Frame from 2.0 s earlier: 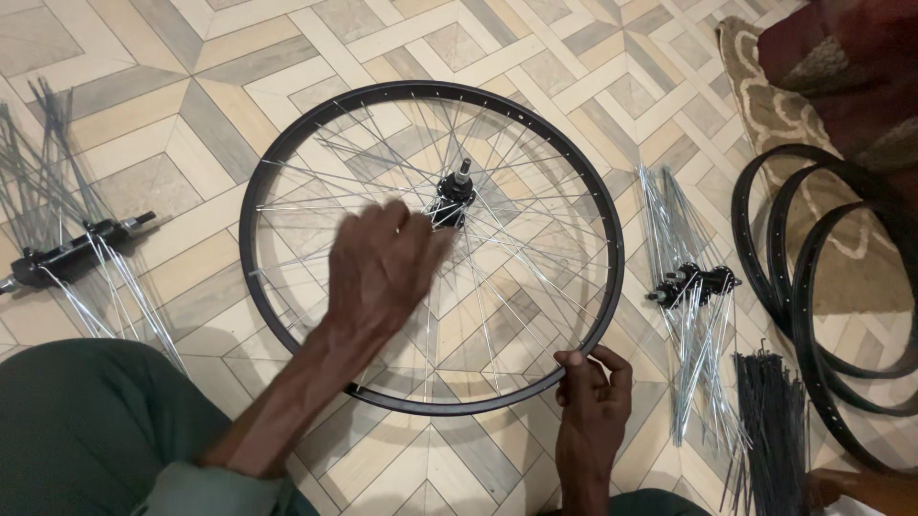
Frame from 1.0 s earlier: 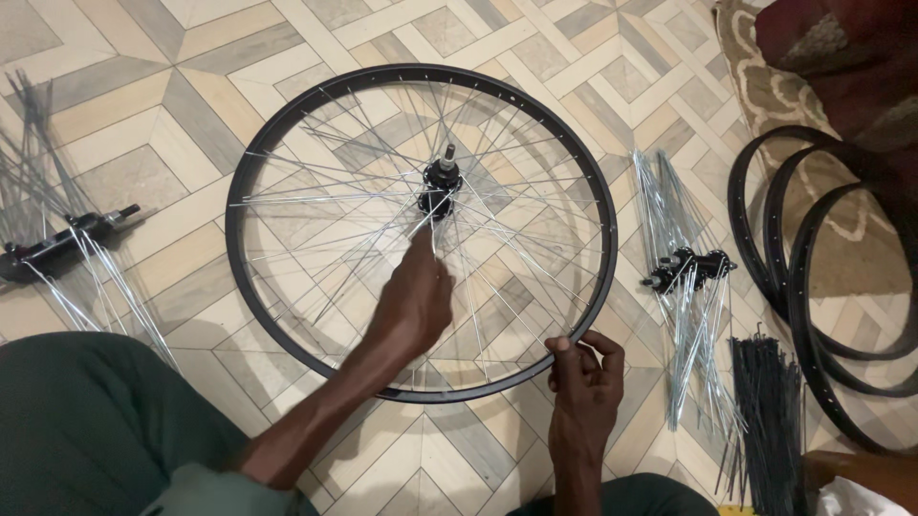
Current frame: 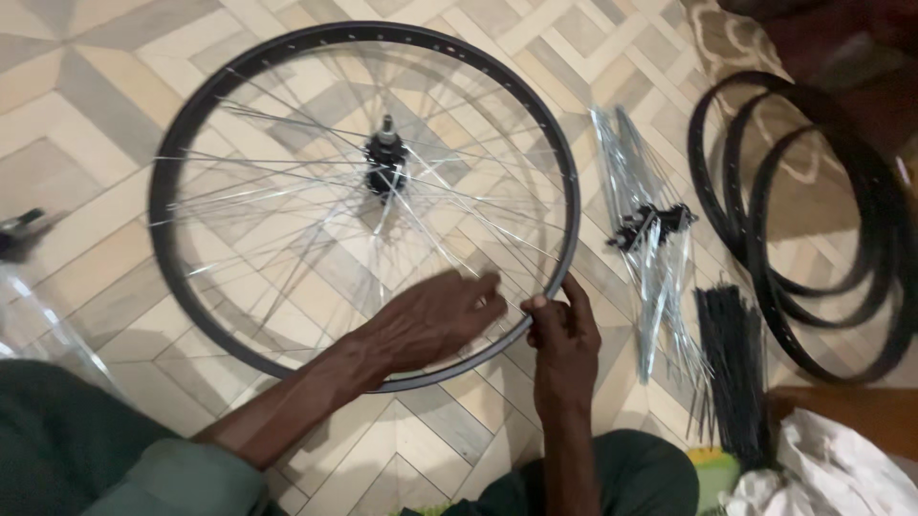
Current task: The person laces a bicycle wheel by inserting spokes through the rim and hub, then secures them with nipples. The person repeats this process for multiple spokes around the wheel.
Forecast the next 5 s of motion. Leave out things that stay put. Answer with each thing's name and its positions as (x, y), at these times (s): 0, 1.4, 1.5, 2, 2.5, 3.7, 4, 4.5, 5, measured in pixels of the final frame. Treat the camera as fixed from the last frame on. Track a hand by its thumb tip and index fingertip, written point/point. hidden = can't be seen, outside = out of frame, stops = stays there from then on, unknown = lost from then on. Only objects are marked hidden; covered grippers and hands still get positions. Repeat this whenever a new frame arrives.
black bicycle wheel with hub and silver spokes: (366, 202) (353, 203) (352, 205) (356, 204) (349, 202) stops
left hand: (491, 320)/(494, 304) (495, 312)/(516, 304) (493, 311)/(517, 303) (492, 321)/(511, 308) (505, 315)/(514, 296) (500, 312)/(516, 277) (504, 319)/(514, 286) (488, 353)/(485, 330) (503, 312)/(506, 316)
right hand: (540, 301)/(553, 275) (519, 347)/(530, 339) (513, 350)/(523, 345) (514, 347)/(521, 342) (504, 346)/(512, 333) (503, 343)/(511, 334) (502, 343)/(510, 332) (552, 316)/(542, 308) (545, 340)/(540, 327)

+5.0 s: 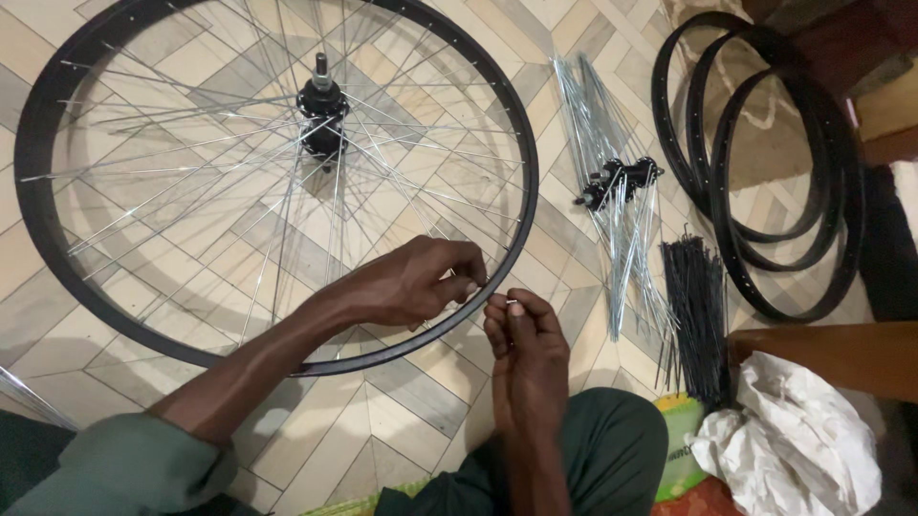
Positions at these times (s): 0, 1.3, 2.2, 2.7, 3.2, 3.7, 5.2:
black bicycle wheel with hub and silver spokes: (287, 166) (289, 166) (288, 159) (297, 159) (307, 168) (314, 166) (338, 158)
left hand: (474, 280)/(477, 283) (461, 282)/(474, 267) (463, 282)/(494, 233) (466, 280)/(492, 237) (464, 300)/(511, 240) (469, 297)/(504, 244) (330, 97)/(329, 67)
right hand: (519, 306)/(514, 292) (481, 312)/(486, 303) (472, 309)/(479, 296) (473, 309)/(478, 298) (477, 320)/(488, 305) (481, 322)/(488, 307) (462, 304)/(506, 279)

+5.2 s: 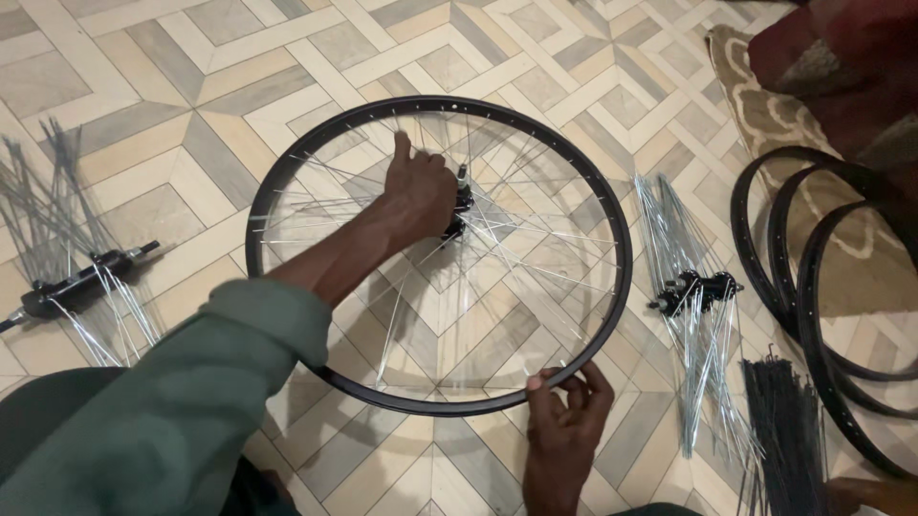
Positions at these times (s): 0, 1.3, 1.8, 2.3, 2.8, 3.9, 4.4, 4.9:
black bicycle wheel with hub and silver spokes: (439, 252) (454, 263) (427, 274) (432, 277) (430, 280) (426, 274) (413, 265) (406, 270)
left hand: (437, 208)/(438, 188) (417, 228)/(429, 212) (390, 265)/(419, 238) (407, 251)/(412, 244) (451, 281)/(450, 276) (526, 319)/(493, 308) (533, 369)/(530, 362) (557, 386)/(554, 381)
right hand: (534, 381)/(575, 362) (563, 374)/(608, 352) (598, 366)/(607, 357) (573, 419)/(566, 407) (570, 411)/(577, 406) (560, 412)/(562, 409) (556, 407)/(556, 405) (556, 404)/(562, 404)

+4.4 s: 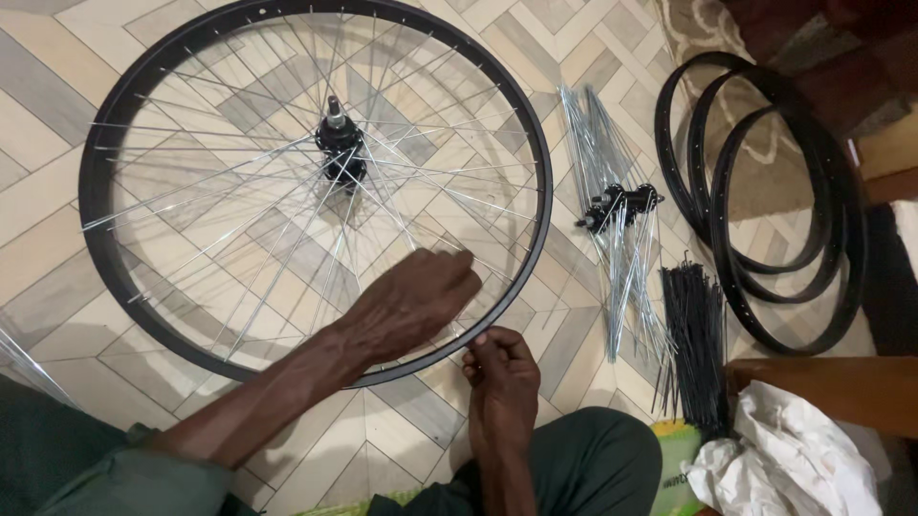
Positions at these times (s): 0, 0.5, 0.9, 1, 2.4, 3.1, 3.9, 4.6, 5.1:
left hand: (460, 300)/(457, 293) (484, 316)/(482, 310) (485, 308)/(478, 305) (485, 300)/(491, 295) (484, 296)/(493, 280) (478, 303)/(488, 284) (502, 301)/(511, 268) (497, 301)/(516, 259) (502, 299)/(516, 255)
right hand: (484, 336)/(483, 333) (484, 333)/(490, 332) (493, 328)/(495, 325) (516, 330)/(515, 322) (505, 331)/(510, 326) (503, 330)/(512, 324) (506, 329)/(514, 314) stops

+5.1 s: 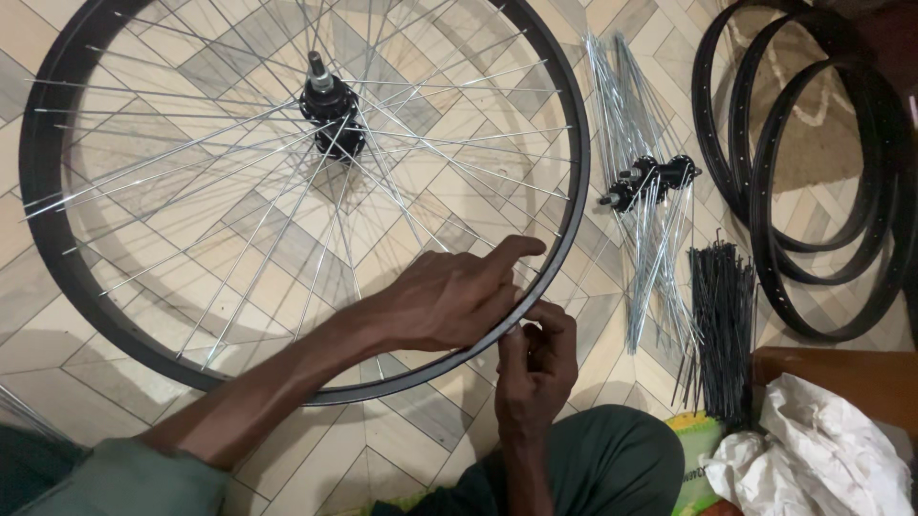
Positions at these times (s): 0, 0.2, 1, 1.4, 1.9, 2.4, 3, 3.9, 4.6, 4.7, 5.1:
black bicycle wheel with hub and silver spokes: (310, 165) (309, 164) (302, 150) (295, 166) (300, 161) (303, 164) (297, 173) (318, 159) (328, 157) stops
left hand: (512, 294)/(530, 244) (501, 306)/(538, 241) (490, 321)/(481, 279) (491, 286)/(493, 277) (486, 283)/(494, 274) (489, 286)/(497, 272) (494, 307)/(533, 249) (493, 302)/(526, 247) (511, 303)/(526, 255) (518, 292)/(530, 246) (370, 159)/(389, 107)
right hand: (515, 325)/(524, 309) (514, 329)/(525, 312) (520, 333)/(506, 311) (530, 328)/(516, 314) (501, 320)/(509, 313) (500, 321)/(512, 312) (495, 334)/(504, 320) (577, 399)/(591, 380) (529, 371)/(526, 361) (530, 367)/(526, 360) (534, 354)/(524, 351)

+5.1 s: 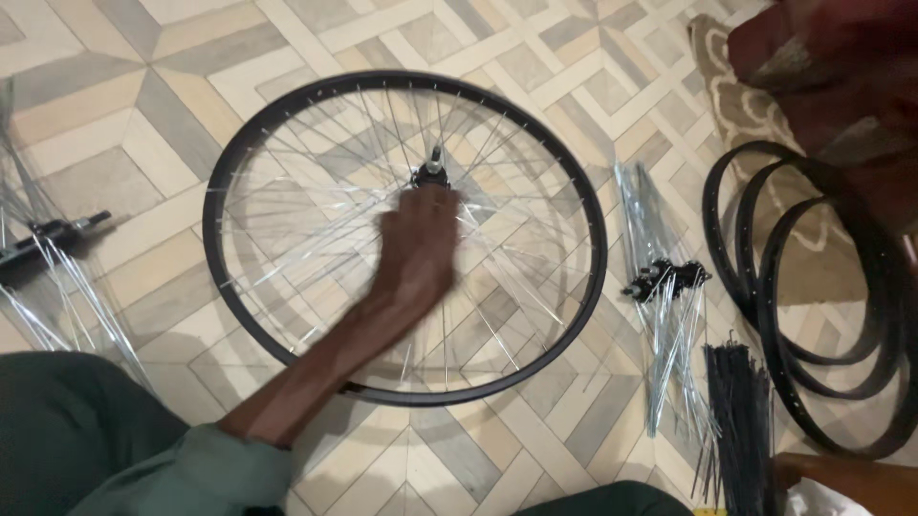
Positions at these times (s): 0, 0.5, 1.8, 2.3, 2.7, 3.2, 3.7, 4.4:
black bicycle wheel with hub and silver spokes: (406, 234) (409, 235) (407, 235) (396, 236) (386, 239) (391, 238) (386, 239) (391, 249)
left hand: (438, 237)/(454, 201) (370, 213)/(393, 181) (401, 274)/(394, 280) (488, 299)/(451, 293) (503, 327)/(505, 309) (518, 359)/(519, 352) (538, 349)/(529, 354) (535, 341)/(546, 329)
right hand: (564, 406)/(554, 405) (508, 392)/(491, 407) (540, 363)/(528, 372) (538, 366)/(528, 376) (542, 364)/(529, 374) (545, 368)/(535, 370) (551, 377)/(542, 361) (560, 374)/(568, 366)

